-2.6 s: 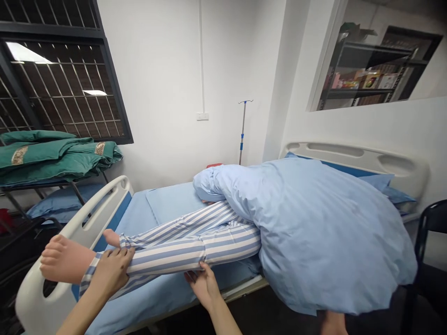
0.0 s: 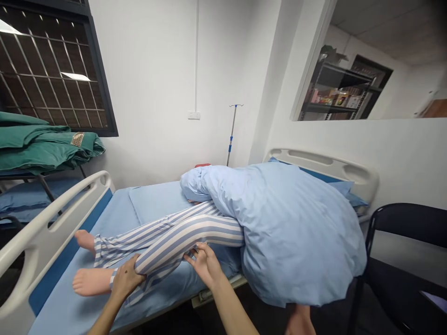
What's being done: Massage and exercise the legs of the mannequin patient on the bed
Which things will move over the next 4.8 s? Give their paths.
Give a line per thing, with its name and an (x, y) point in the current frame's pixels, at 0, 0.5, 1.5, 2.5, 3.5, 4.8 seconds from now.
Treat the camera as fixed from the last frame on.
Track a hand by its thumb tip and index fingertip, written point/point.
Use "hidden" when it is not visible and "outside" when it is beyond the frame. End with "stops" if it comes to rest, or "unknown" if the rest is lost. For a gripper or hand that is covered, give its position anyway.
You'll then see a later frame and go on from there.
mannequin's left leg in striped pajamas: (171, 244) (154, 249) (148, 266) (149, 272) (156, 268) (157, 270)
left hand: (140, 273)/(143, 257) (117, 267)/(124, 248) (95, 287)/(112, 270) (79, 330)/(73, 318) (77, 319)/(83, 321) (78, 324)/(79, 313)
right hand: (199, 245)/(199, 245) (191, 250)/(190, 249) (170, 268)/(171, 270) (109, 308)/(106, 296) (84, 310)/(93, 283) (102, 308)/(110, 284)

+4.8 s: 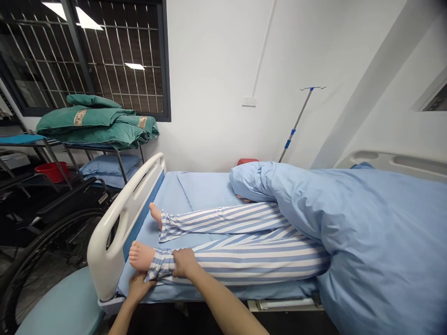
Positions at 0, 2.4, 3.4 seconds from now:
left hand: (151, 280)/(150, 270) outside outside
right hand: (172, 276)/(175, 257) outside outside

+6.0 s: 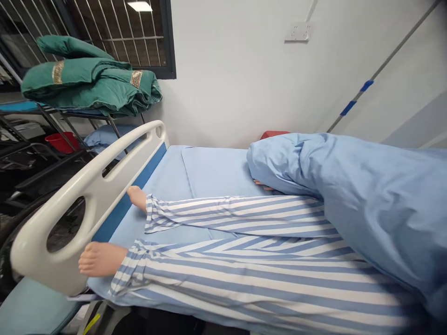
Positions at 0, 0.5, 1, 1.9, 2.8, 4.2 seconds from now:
right hand: (185, 314)/(188, 324) (99, 287)/(96, 304) outside (166, 275)/(172, 267) stops

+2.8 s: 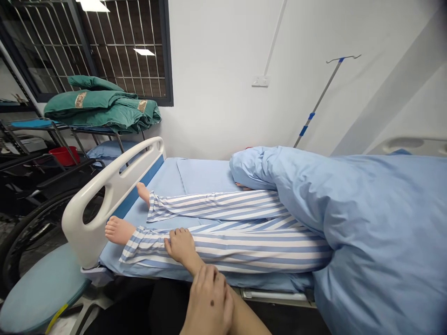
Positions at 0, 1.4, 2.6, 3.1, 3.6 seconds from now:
left hand: (222, 287)/(224, 280) (207, 328)/(219, 297) (178, 258)/(186, 252) (163, 213)/(160, 204) (162, 207)/(160, 206)
right hand: (167, 238)/(173, 235) (167, 240)/(172, 236) (168, 238)/(170, 231) (162, 208)/(162, 201) (155, 206)/(159, 200)

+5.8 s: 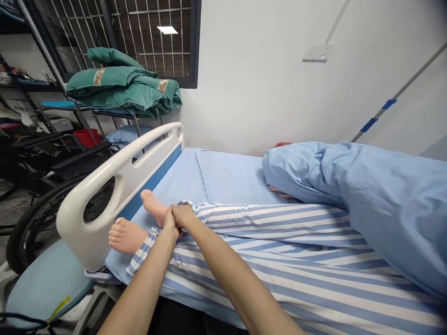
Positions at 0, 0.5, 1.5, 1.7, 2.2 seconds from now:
mannequin's right leg in striped pajamas: (244, 220) (236, 215) (243, 211) (237, 212) (247, 218)
left hand: (112, 225)/(125, 227) (175, 205)/(178, 212) (119, 220)/(125, 229) stops
right hand: (177, 227)/(174, 211) (179, 224)/(177, 221) unknown

